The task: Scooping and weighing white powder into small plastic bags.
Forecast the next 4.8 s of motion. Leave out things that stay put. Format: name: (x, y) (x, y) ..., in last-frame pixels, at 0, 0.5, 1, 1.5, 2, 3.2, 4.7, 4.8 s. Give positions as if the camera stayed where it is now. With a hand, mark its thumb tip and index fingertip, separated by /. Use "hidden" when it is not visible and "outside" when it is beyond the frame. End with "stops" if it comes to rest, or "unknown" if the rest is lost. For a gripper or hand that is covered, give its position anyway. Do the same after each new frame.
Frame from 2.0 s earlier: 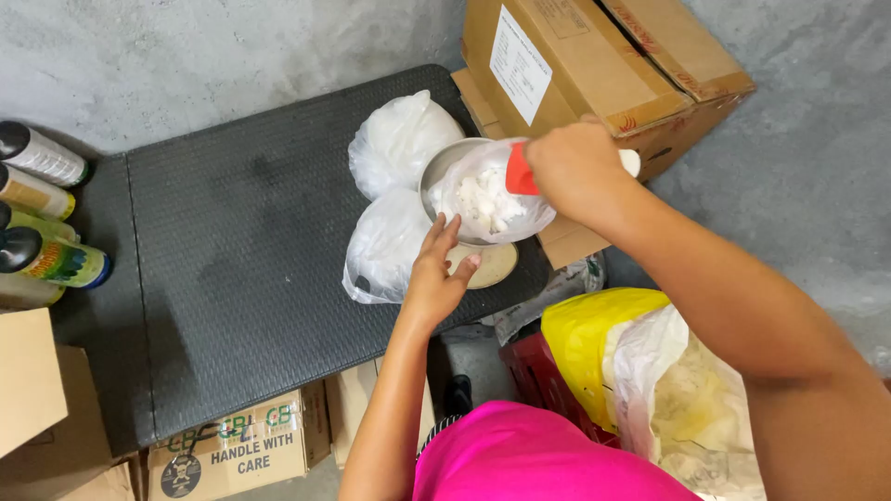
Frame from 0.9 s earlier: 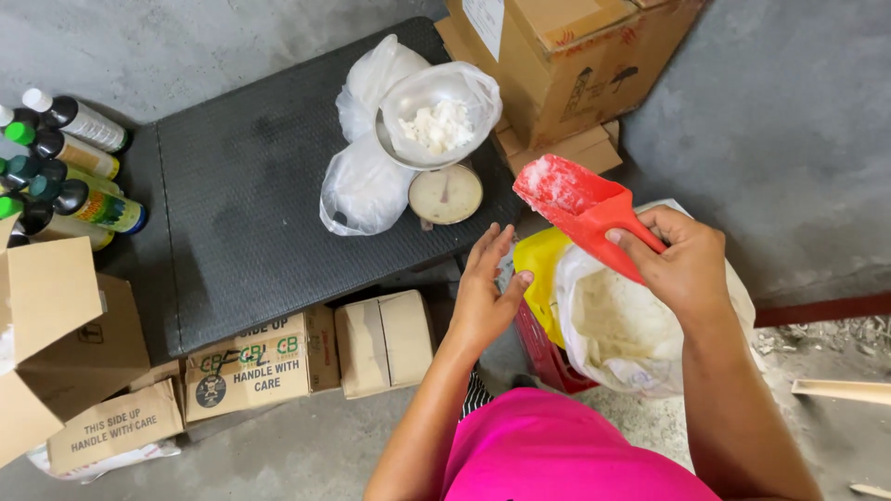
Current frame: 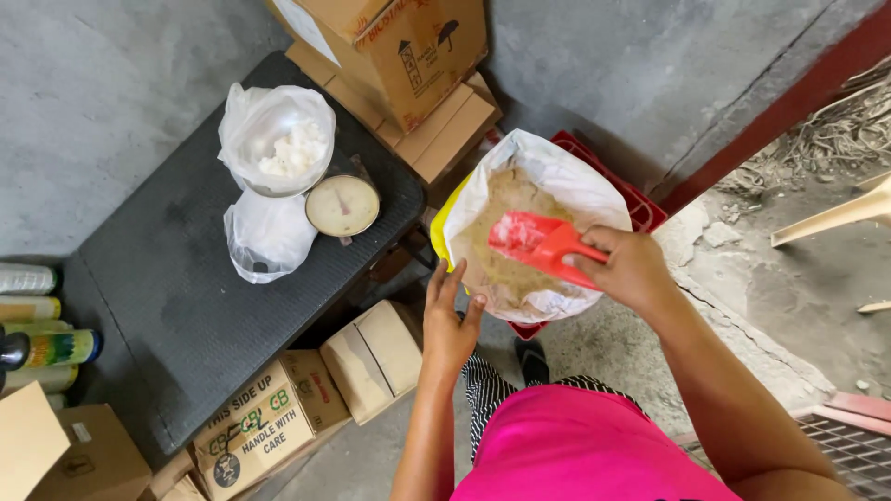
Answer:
red plastic scoop: (543, 244) (511, 222) (502, 216) (500, 226) (490, 236) (513, 235) (302, 142) (297, 144)
left hand: (480, 297)/(460, 260) (486, 294)/(460, 260) (484, 292)/(463, 260) (483, 294)/(466, 260) (485, 296)/(465, 262) (490, 293)/(466, 256) (294, 218)/(252, 191) (298, 212)/(259, 184)
right hand: (569, 261)/(582, 247) (529, 233)/(533, 225) (519, 226)/(522, 215) (515, 237)/(519, 226) (491, 243)/(494, 231) (530, 246)/(540, 232) (322, 146)/(312, 121) (320, 143)/(313, 130)

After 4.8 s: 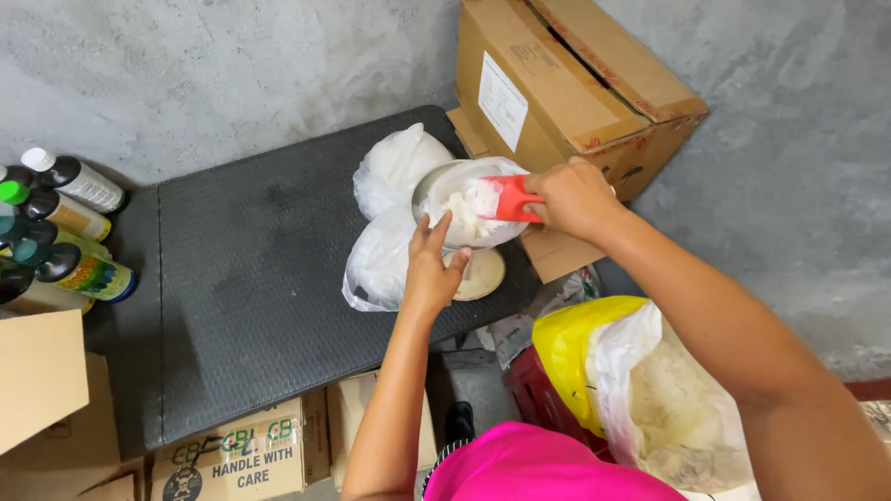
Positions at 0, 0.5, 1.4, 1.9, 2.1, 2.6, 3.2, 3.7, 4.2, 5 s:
red plastic scoop: (510, 199) (475, 183) (471, 195) (483, 181) (503, 188) (619, 249) (709, 351) (689, 401) (646, 357) (621, 344)
left hand: (467, 254)/(446, 213) (465, 247)/(440, 214) (464, 245)/(441, 213) (463, 248)/(440, 214) (460, 251)/(435, 213) (553, 317)/(538, 274) (604, 394)/(610, 361) (609, 426)/(613, 387) (610, 425)/(608, 384) (617, 429)/(618, 390)
right hand: (533, 209)/(533, 195) (493, 197)/(500, 197) (491, 204)/(493, 204) (503, 190)/(505, 191) (528, 195)/(530, 197) (642, 277)/(661, 275) (735, 390)/(754, 391) (708, 430)/(719, 416) (659, 379)/(658, 376) (630, 362)/(638, 354)

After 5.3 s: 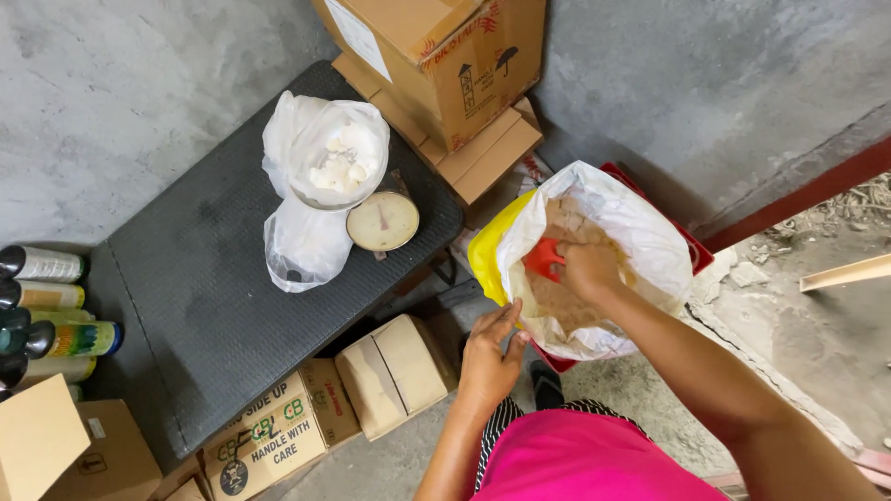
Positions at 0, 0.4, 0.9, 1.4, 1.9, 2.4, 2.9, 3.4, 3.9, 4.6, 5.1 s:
red plastic scoop: (544, 259) (562, 264) (617, 263) (506, 198) (385, 153) (321, 150) (361, 131) (444, 151) (548, 188) (591, 259) (573, 258)
left hand: (524, 336)/(518, 301) (526, 331)/(515, 292) (497, 292)/(478, 254) (392, 243)/(367, 212) (349, 210)/(319, 181) (335, 204)/(311, 184) (317, 204)/(293, 180) (389, 220)/(364, 187) (503, 266)/(486, 230) (521, 312)/(507, 271) (519, 321)/(497, 277)
right hand: (557, 270)/(558, 258) (575, 276)/(587, 266) (659, 290)/(670, 279) (543, 206)/(557, 198) (409, 157)/(408, 135) (344, 161)/(352, 158) (384, 141)/(395, 125) (468, 165)/(477, 165) (573, 206)/(583, 207) (609, 276)/(607, 272) (584, 265)/(586, 269)

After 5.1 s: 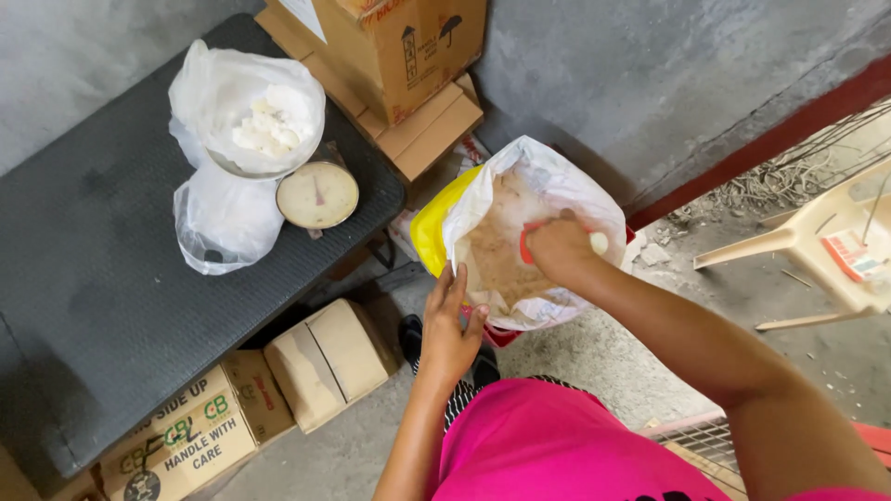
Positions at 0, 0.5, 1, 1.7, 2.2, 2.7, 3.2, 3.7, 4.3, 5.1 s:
red plastic scoop: (530, 242) (525, 272) (509, 273) (517, 230) (520, 226) (514, 251) (503, 242) (494, 241) (525, 256) (516, 228)
left hand: (485, 309)/(461, 264) (484, 308)/(462, 265) (485, 307)/(465, 265) (481, 304)/(465, 267) (479, 299)/(467, 266) (480, 305)/(466, 268) (486, 304)/(470, 266) (488, 307)/(472, 271) (496, 299)/(475, 254) (367, 294)/(323, 265)
right hand: (542, 249)/(544, 253) (546, 271)/(542, 268) (521, 279)/(525, 267) (527, 233)/(537, 228) (531, 238)/(538, 230) (533, 247)/(531, 245) (516, 252)/(518, 239) (507, 246)/(513, 241) (546, 265)/(556, 255) (559, 244)/(570, 219)

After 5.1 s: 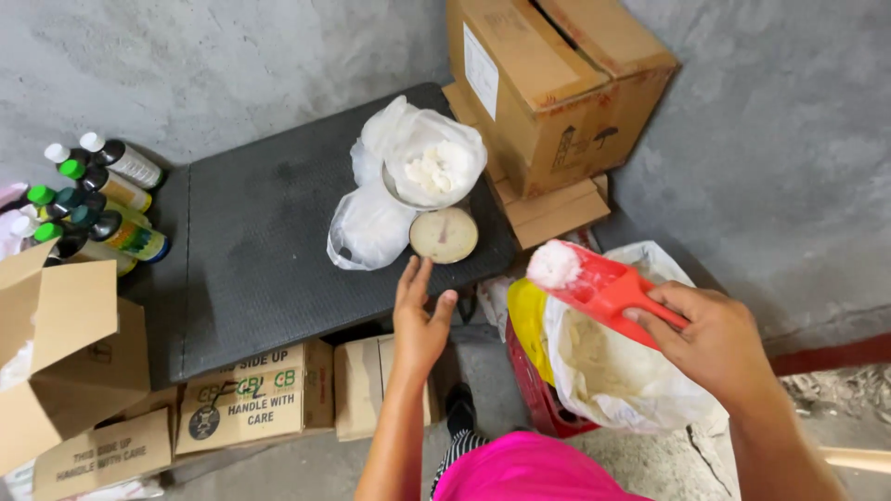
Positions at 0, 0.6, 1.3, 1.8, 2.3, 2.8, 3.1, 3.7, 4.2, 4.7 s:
red plastic scoop: (599, 287) (469, 155) (433, 138) (422, 129) (485, 164) (561, 233) (586, 263) (624, 297) (668, 311) (608, 303)
left hand: (452, 292)/(428, 256) (420, 205)/(401, 173) (421, 199)/(403, 171) (403, 195)/(386, 159) (419, 223)/(399, 183) (511, 285)/(497, 240) (532, 314)/(516, 267) (551, 341)/(542, 298) (564, 347)/(552, 303) (558, 345)/(544, 301)
right hand: (632, 313)/(650, 297) (492, 163)/(506, 157) (449, 145)/(455, 149) (439, 133)/(441, 134) (507, 180)/(518, 182) (582, 254)/(591, 254) (608, 285)/(618, 284) (648, 320)/(656, 316) (688, 336)/(700, 339) (616, 322)/(623, 319)

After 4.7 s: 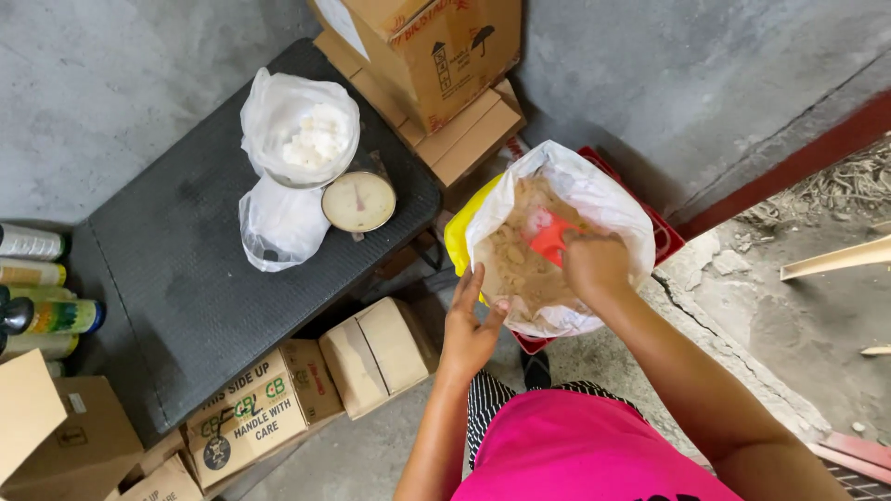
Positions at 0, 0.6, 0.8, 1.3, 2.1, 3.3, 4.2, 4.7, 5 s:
red plastic scoop: (550, 237) (527, 228) (522, 235) (543, 262) (542, 233) (329, 134) (327, 122) (304, 122) (349, 128)
left hand: (505, 302)/(479, 263) (499, 306)/(477, 267) (498, 306)/(478, 268) (491, 302)/(476, 266) (446, 280)/(429, 248) (315, 194)/(287, 165) (310, 182)/(294, 160) (306, 185)/(283, 160) (272, 211)/(237, 181)
right hand: (563, 254)/(569, 247) (549, 238)/(551, 240) (537, 246)/(541, 238) (565, 271)/(574, 260) (577, 247)/(583, 237) (345, 134)/(345, 116) (335, 108)/(340, 106) (322, 123)/(316, 101) (380, 137)/(390, 131)

